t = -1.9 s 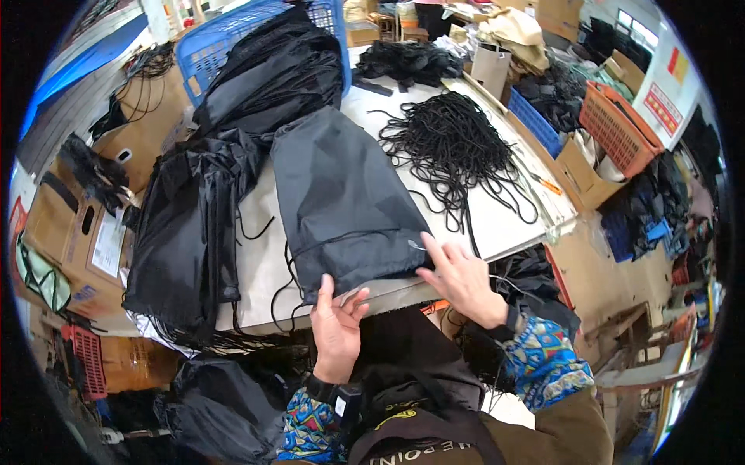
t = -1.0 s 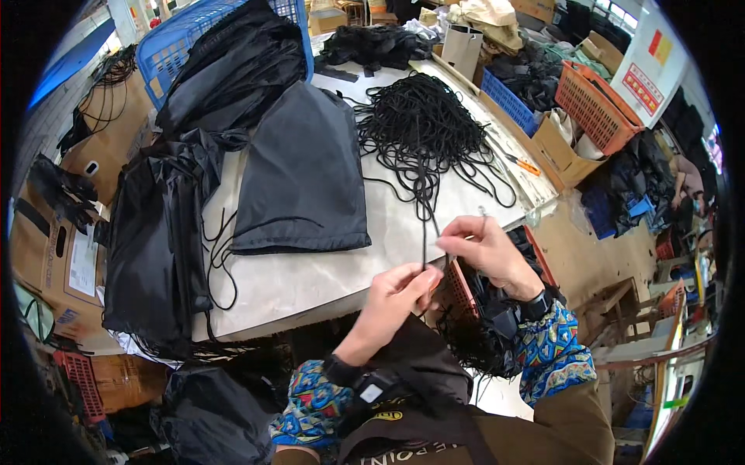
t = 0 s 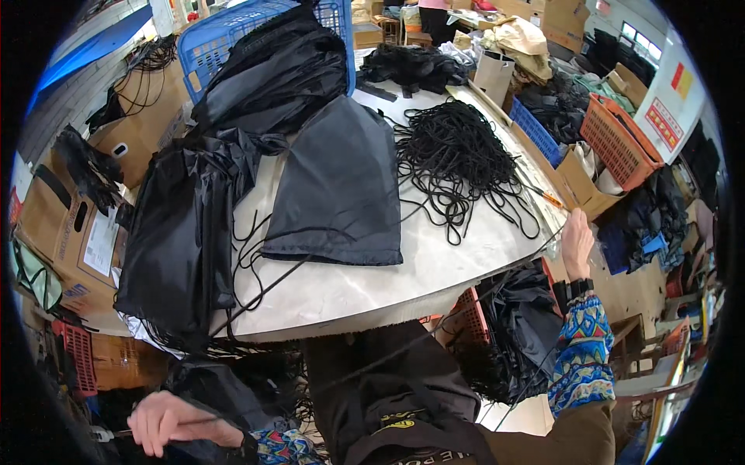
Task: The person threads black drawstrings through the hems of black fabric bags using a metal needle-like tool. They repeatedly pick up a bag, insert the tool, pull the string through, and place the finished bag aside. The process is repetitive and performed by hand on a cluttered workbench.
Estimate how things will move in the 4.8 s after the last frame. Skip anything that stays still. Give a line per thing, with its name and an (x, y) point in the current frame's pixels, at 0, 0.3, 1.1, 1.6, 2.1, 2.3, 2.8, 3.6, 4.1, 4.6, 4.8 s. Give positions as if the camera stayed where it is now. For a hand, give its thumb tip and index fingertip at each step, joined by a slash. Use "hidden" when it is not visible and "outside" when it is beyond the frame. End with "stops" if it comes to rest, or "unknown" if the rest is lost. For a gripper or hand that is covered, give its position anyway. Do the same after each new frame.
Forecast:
black fabric bag: (340, 188) (340, 188) (340, 188) (340, 188) (340, 188) (340, 188) (340, 188) (340, 188) (340, 199) (345, 212) (342, 211)
black drawstring cord: (361, 370) (345, 346) (393, 291) (379, 286) (418, 310) (409, 314) (409, 316) (435, 306) (469, 264) (466, 274) (462, 273)
metal threading needle: hidden hidden (433, 265) (431, 271) (407, 315) (385, 327) (387, 332) (464, 320) (423, 280) (389, 292) (412, 303)
left hand: (145, 432)/(148, 442) outside (405, 301)/(398, 293) (339, 350)/(351, 341) (365, 325)/(374, 323) (363, 331)/(369, 326) (369, 337)/(372, 332) (422, 315)/(420, 311) (375, 269)/(374, 278) (359, 295)/(364, 304) (354, 287)/(361, 297)
right hand: (573, 219)/(573, 219) (542, 186)/(539, 174) (420, 276)/(424, 270) (437, 268)/(437, 258) (416, 329)/(397, 320) (397, 340)/(380, 333) (401, 345)/(387, 330) (508, 355)/(488, 368) (419, 301)/(423, 288) (390, 304)/(395, 299) (403, 313)/(410, 311)

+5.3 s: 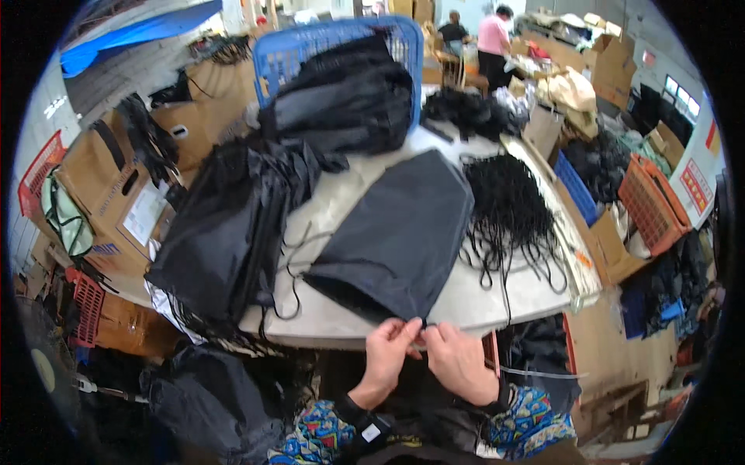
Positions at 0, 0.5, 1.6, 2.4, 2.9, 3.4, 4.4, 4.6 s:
black fabric bag: (396, 238) (398, 250) (465, 208) (423, 215) (416, 232) (416, 240) (407, 222) (416, 243)
black drawstring cord: (506, 308) (503, 307) (512, 208) (507, 291) (443, 325) (428, 337) (419, 326) (439, 341)
metal threading needle: (466, 355) (463, 335) (545, 149) (527, 272) (445, 292) (433, 302) (443, 336) (446, 337)
left hand: (417, 321)/(417, 328) (448, 326)/(445, 339) (449, 316)/(444, 315) (448, 284)/(446, 260) (419, 367)/(412, 369) (407, 324)/(410, 333) (385, 304)/(387, 312) (429, 327)/(428, 332)
right hand: (428, 343)/(432, 339) (476, 346)/(473, 333) (545, 217)/(549, 166) (526, 273)/(519, 274) (450, 293)/(442, 301) (437, 313)/(434, 306) (450, 341)/(447, 331) (452, 345)/(449, 334)

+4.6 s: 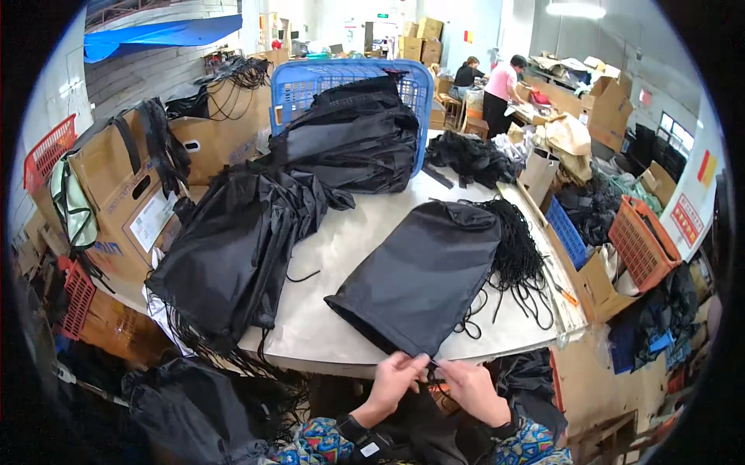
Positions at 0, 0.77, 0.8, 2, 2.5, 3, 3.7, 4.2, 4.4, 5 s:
black fabric bag: (417, 279) (436, 278) (436, 278) (397, 381) (396, 371) (329, 328) (230, 245) (228, 254) (231, 247) (226, 237)
black drawstring cord: (433, 370) (422, 369) (422, 369) (452, 278) (493, 284) hidden hidden hidden hidden hidden
metal threading needle: (440, 366) (430, 370) (431, 370) (530, 229) (620, 256) (585, 281) (553, 301) (508, 328) (498, 330) (510, 351)
left hand: (424, 357)/(423, 362) (416, 344)/(409, 363) (416, 345)/(407, 365) (311, 370)/(301, 369) (376, 310)/(348, 279) (245, 236)/(250, 243) (254, 273)/(241, 258) (242, 283)/(229, 260) (247, 247)/(230, 221) (261, 227)/(249, 204)
right hand: (445, 375)/(442, 364) (428, 373)/(433, 388) (426, 370)/(429, 386) (541, 215)/(526, 218) (613, 260)/(608, 249) (625, 304)/(626, 293) (555, 309)/(552, 307) (510, 332)/(508, 327) (499, 335)/(497, 331) (494, 340)/(493, 332)

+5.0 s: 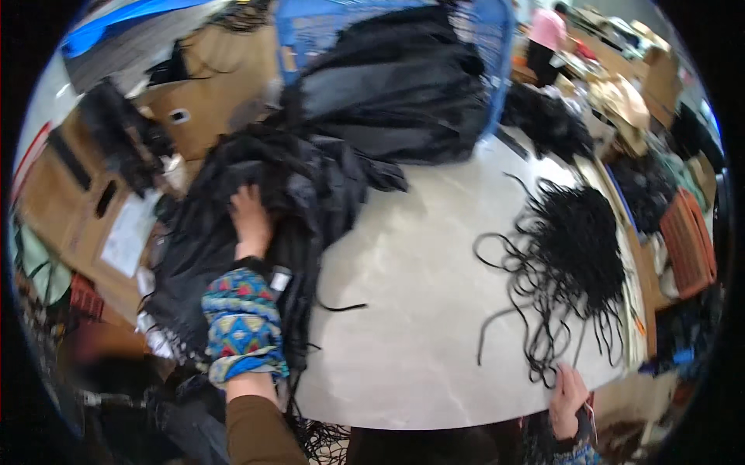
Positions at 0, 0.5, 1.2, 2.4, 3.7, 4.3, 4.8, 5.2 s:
black fabric bag: (227, 232) (217, 284) stops
black drawstring cord: hidden (494, 307) (513, 330) (455, 347) (525, 421) stops
metal threading needle: (576, 389) (541, 358) (560, 324) (596, 265) (471, 444) stops
left hand: (271, 213)/(252, 185) (244, 213)/(244, 207) (430, 383)/(442, 376) (127, 462)/(131, 456) (456, 447)/(459, 437) (456, 453)/(458, 442) (455, 454)/(448, 433) (458, 449)/(460, 435)
right hand: (562, 373)/(563, 365) (540, 362)/(541, 354) (557, 338)/(553, 326) (594, 267)/(586, 262) (483, 454)/(480, 440) (486, 457)/(479, 444) stops

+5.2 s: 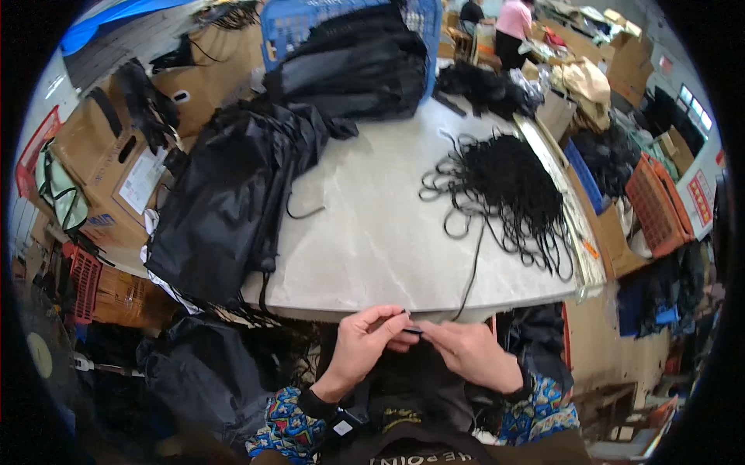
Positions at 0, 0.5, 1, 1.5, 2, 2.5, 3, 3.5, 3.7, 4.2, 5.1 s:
black fabric bag: hidden (335, 126) (335, 126) (395, 140) (432, 217) (454, 220) (401, 237) (407, 228) (406, 220) (400, 215) (397, 218)
black drawstring cord: (466, 300) (504, 273) (474, 261) (475, 265) (481, 271) (496, 293) (484, 266) (486, 271) (495, 277) (482, 289) (487, 287)
metal threading needle: (417, 327) (461, 318) (481, 291) (480, 291) (477, 288) (424, 279) (421, 235) (462, 280) (441, 275) (446, 310) (433, 308)
left hand: (403, 318)/(406, 311) (442, 251)/(435, 250) (301, 154)/(303, 139) (434, 172)/(434, 171) (416, 221)/(403, 188) (392, 219)/(396, 236) (356, 309)/(325, 245) (312, 279)/(325, 255) (307, 250)/(303, 224) (413, 295)/(412, 310) (402, 293)/(408, 295)
right hand: (436, 344)/(424, 326) (503, 354)/(492, 363) (488, 292)/(485, 285) (488, 298)/(486, 286) (482, 293)/(483, 288) (437, 292)/(432, 274) (431, 244)/(425, 237) (470, 301)/(472, 282) (438, 300)/(445, 276) (437, 318)/(444, 303) (433, 319)/(438, 310)

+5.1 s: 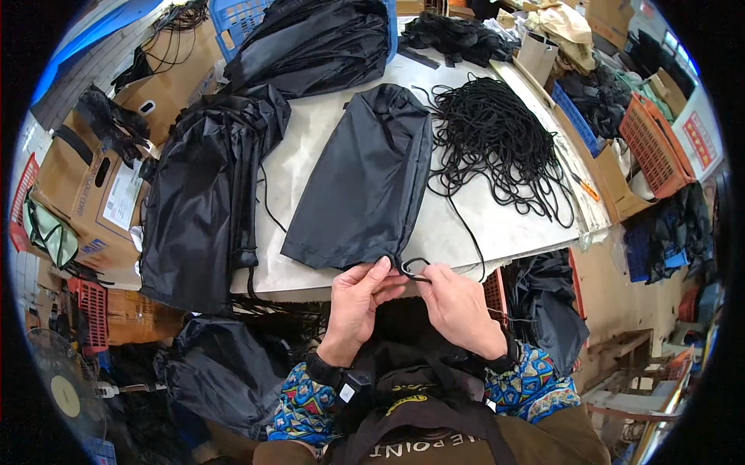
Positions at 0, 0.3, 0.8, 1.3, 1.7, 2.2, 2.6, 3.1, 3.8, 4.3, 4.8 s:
black fabric bag: (363, 184) (364, 184) (366, 174) (360, 182) (352, 175) (339, 165) (370, 158) (406, 173) (428, 171) (370, 162) (371, 156)
black drawstring cord: (475, 244) (475, 242) (476, 242) (462, 238) (448, 275) (410, 268) (423, 266) (465, 243) (574, 260) (463, 251) (446, 207)
metal threading needle: (419, 274) (424, 282) (415, 273) (417, 284) (452, 286) (371, 254) (380, 241) (326, 165) (669, 276) (579, 242) (441, 204)
left hand: (383, 262)/(391, 263) (391, 264)/(398, 268) (391, 256)/(396, 258) (364, 254)/(368, 263) (410, 263)/(418, 270) (326, 223)/(337, 239) (375, 234)/(381, 260) (419, 243)/(426, 250) (351, 241)/(354, 236) (321, 250)/(337, 232) (428, 221)/(423, 227)
right hand: (420, 286)/(425, 275) (419, 287)/(426, 283) (417, 285)/(417, 266) (420, 293)/(417, 279) (463, 292)/(460, 285) (450, 295)/(450, 287) (442, 289)/(439, 287) (434, 277)/(434, 280) (670, 273)/(673, 267) (604, 255)/(598, 251) (434, 214)/(437, 218)

